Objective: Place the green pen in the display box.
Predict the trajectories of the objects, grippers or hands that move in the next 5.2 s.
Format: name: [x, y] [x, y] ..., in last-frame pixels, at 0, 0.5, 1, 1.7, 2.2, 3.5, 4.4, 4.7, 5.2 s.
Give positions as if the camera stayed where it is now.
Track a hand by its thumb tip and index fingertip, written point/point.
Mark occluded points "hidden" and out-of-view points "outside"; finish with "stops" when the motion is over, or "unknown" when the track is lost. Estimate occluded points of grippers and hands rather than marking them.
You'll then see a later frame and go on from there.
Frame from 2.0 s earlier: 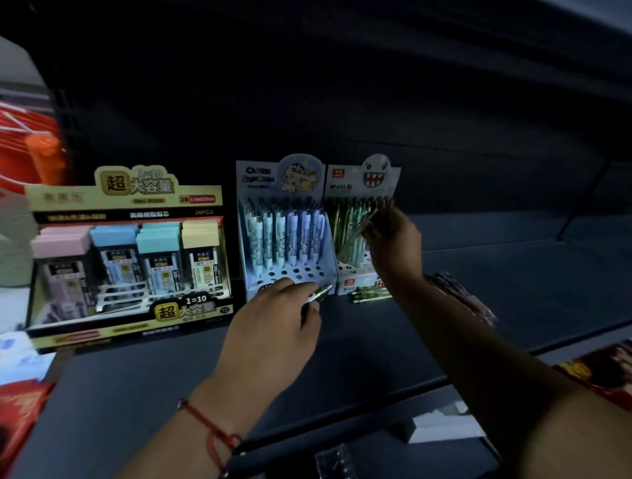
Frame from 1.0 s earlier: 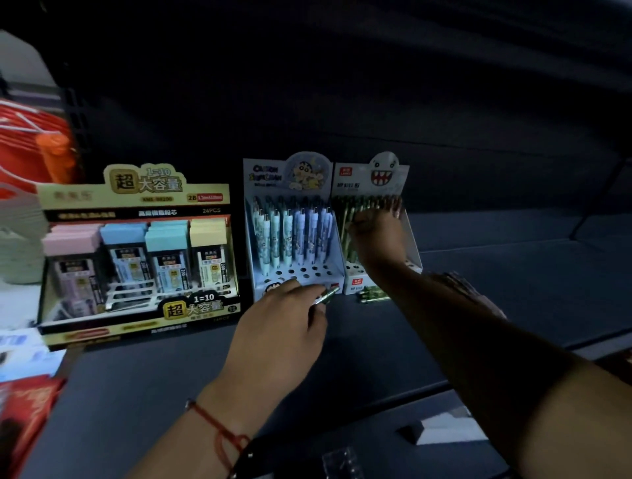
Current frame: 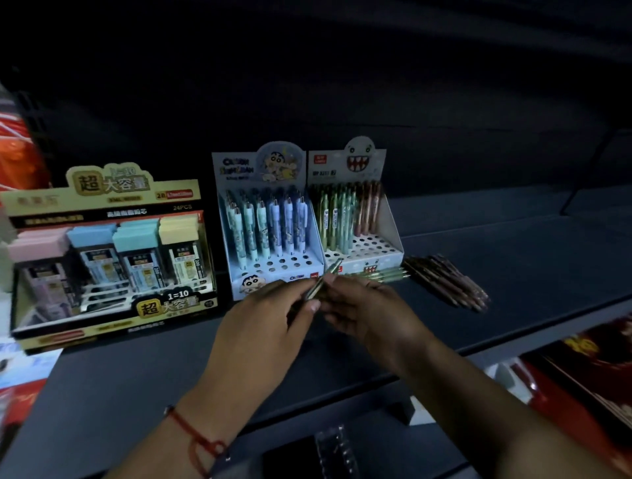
green pen: [320, 282] [368, 225] [339, 227] [330, 233] hidden hidden hidden hidden hidden
green pen: [385, 278] [385, 278] [385, 278] [385, 278] [385, 278] [395, 328] [364, 340] [374, 332] [376, 249]
green pen: [382, 275] [382, 275] [382, 275] [382, 275] [382, 275] [391, 332] [331, 324] [273, 301] [290, 265]
green pen: [379, 272] [379, 272] [379, 272] [379, 272] [379, 272] [385, 335] [308, 319] [257, 290] [286, 265]
left hand: [319, 299]/[320, 273] [337, 324]/[316, 263] [328, 318]/[308, 261] [327, 321]/[308, 264] [335, 315]/[315, 262] [339, 322]/[315, 270] [298, 267]/[316, 290] [267, 273]/[281, 283] [298, 281]/[303, 269]
right hand: [324, 278]/[320, 283] [386, 209]/[383, 214] [348, 207]/[350, 218] [329, 217]/[335, 232] [358, 258]/[351, 245] [371, 318]/[407, 333] [309, 308]/[296, 335] [342, 296]/[335, 314] [369, 226]/[358, 215]

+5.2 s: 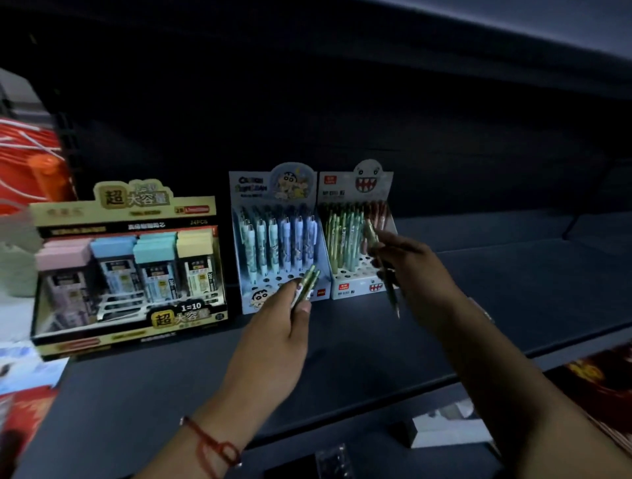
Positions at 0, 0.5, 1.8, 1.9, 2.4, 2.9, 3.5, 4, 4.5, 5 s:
green pen: [384, 270] [379, 244] [344, 253] [346, 251] hidden hidden hidden hidden hidden hidden
green pen: [307, 283] [309, 293] [308, 297] [307, 297] [303, 293] [319, 330] [374, 249] [345, 253] [340, 259] hidden
green pen: [301, 283] [303, 294] [302, 299] [300, 298] [291, 293] [306, 297] [307, 305] [308, 314] [303, 312] [303, 303]
left hand: [308, 297]/[313, 286] [307, 303]/[311, 288] [309, 310]/[310, 296] [305, 310]/[308, 293] [299, 305]/[308, 278] [309, 308]/[315, 283] [306, 313]/[308, 278] [307, 319]/[310, 285] [303, 317]/[303, 286] [303, 311]/[308, 292]
right hand: [376, 246]/[366, 235] [395, 228]/[393, 226] [351, 237]/[344, 243] [351, 236]/[346, 233] [308, 278]/[294, 300] [319, 288]/[324, 296] [392, 232]/[393, 234] [351, 235]/[353, 238] [341, 241]/[340, 251] [330, 267]/[320, 277]

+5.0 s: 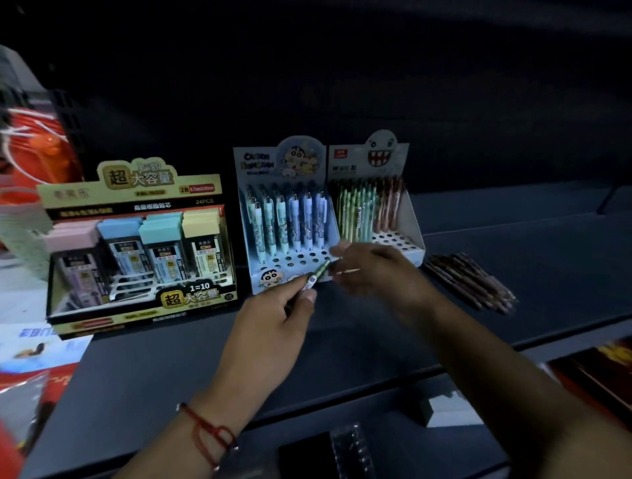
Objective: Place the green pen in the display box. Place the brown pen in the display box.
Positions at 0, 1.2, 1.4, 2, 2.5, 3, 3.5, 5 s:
green pen: [312, 281] [379, 230] [367, 232] hidden hidden hidden hidden hidden
left hand: [312, 290]/[318, 271] [356, 331]/[340, 276] [350, 328]/[334, 274] [361, 298]/[342, 248] [451, 300]/[427, 252] [448, 304]/[423, 257] [417, 301]/[390, 260] [383, 261]/[390, 258]
right hand: [340, 245]/[331, 255] [388, 214]/[386, 219] [375, 212]/[373, 222] [372, 248]/[379, 234] [454, 293]/[459, 265] [427, 304]/[429, 280] [405, 332]/[425, 340] [453, 231]/[447, 237]

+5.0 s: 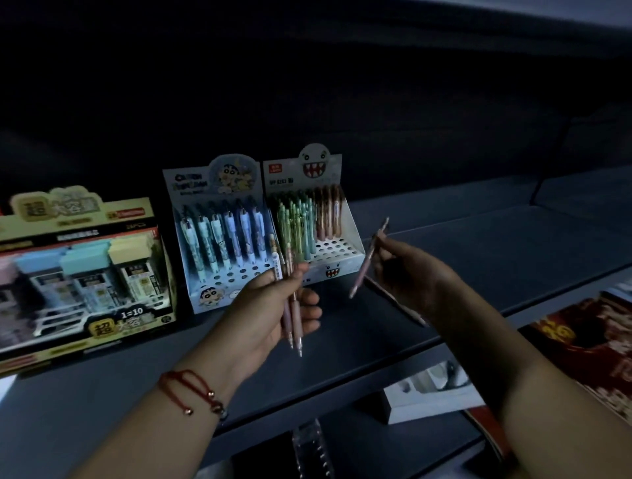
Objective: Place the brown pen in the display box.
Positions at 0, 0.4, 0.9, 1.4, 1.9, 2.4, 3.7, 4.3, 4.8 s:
brown pen: [369, 258] [350, 220] [327, 222] [320, 225] hidden hidden hidden hidden hidden
brown pen: [294, 301] [284, 298] [282, 299] [281, 297] [305, 306] [382, 234] [341, 214] hidden hidden
brown pen: [280, 289] [272, 286] [271, 286] [268, 283] [294, 286] [316, 273] [306, 275] [335, 273] [350, 282]
left hand: [305, 271]/[314, 266] [295, 266]/[303, 262] [293, 264]/[302, 265] [289, 265]/[299, 263] [310, 287]/[321, 296] [307, 287]/[313, 246] [297, 278]/[302, 249] [330, 285]/[338, 258] [327, 302]/[328, 274]
right hand: [374, 236]/[371, 241] [357, 216]/[361, 220] [328, 220]/[329, 228] [323, 222]/[320, 228] [311, 271]/[304, 276] [403, 220]/[399, 221] [346, 202]/[350, 216] [343, 268]/[327, 272] [367, 256]/[364, 263]

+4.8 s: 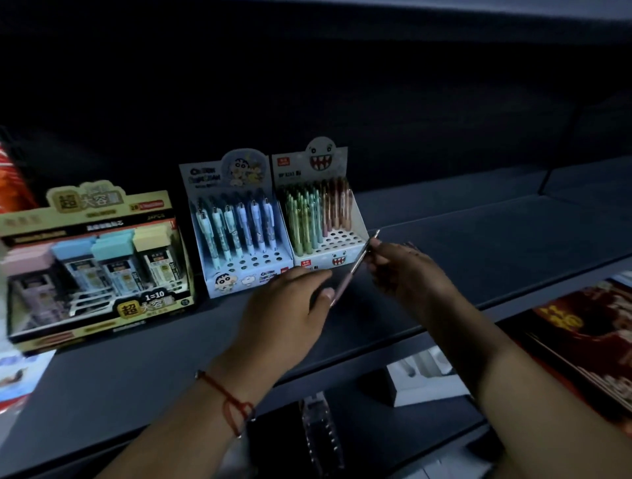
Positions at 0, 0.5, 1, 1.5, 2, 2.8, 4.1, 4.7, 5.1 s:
brown pen: [354, 268] [369, 224] [339, 218] [334, 215] hidden hidden hidden hidden hidden
brown pen: hidden hidden hidden hidden hidden hidden [325, 307] [340, 295] [352, 264]
brown pen: hidden hidden hidden hidden hidden hidden [308, 286] [281, 285] [294, 291]
brown pen: hidden hidden hidden hidden hidden hidden [315, 305] [281, 315] [294, 319]
left hand: [332, 283]/[333, 259] [334, 305]/[323, 257] [317, 307]/[306, 262] [327, 293]/[317, 252] [347, 284]/[329, 247] [348, 289]/[330, 251] [311, 249]/[320, 269] [291, 262]/[295, 262] [301, 266]/[307, 256]
right hand: [370, 243]/[367, 249] [392, 212]/[388, 217] [351, 206]/[348, 211] [333, 200]/[333, 208] [351, 301]/[364, 275] [393, 272]/[412, 252] [319, 283]/[308, 311] [335, 287]/[324, 282] [349, 256]/[348, 262]

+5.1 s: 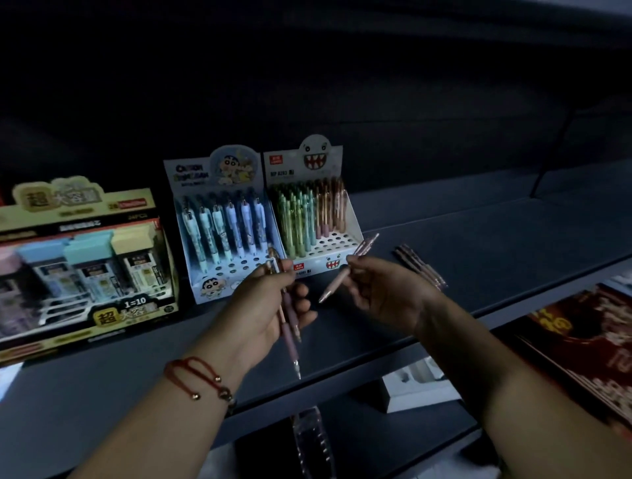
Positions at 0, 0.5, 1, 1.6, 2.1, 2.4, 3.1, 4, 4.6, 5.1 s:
brown pen: [349, 269] [370, 212] [342, 213] [334, 213] hidden hidden hidden hidden hidden hidden
brown pen: [286, 297] [284, 295] [287, 259] [289, 255] [315, 265] [359, 260] [360, 211] [321, 222] hidden hidden
brown pen: [286, 328] [276, 322] [280, 270] [282, 267] [304, 281] [301, 285] [292, 284] [295, 288] [304, 272] [309, 266]
left hand: [295, 271]/[301, 260] [299, 254]/[306, 260] [291, 265]/[295, 279] [293, 262]/[299, 275] [319, 274]/[324, 279] [319, 277]/[313, 250] [293, 297]/[294, 274] [302, 295]/[300, 275] [315, 275]/[306, 260] [298, 277]/[292, 253]
right hand: [345, 261]/[344, 267] [374, 202]/[371, 204] [345, 208]/[342, 215] [333, 211]/[331, 216] [324, 249]/[316, 248] [382, 234]/[371, 240] [374, 206]/[371, 202] [323, 212]/[319, 214] [312, 310]/[299, 293] [307, 251]/[304, 262]

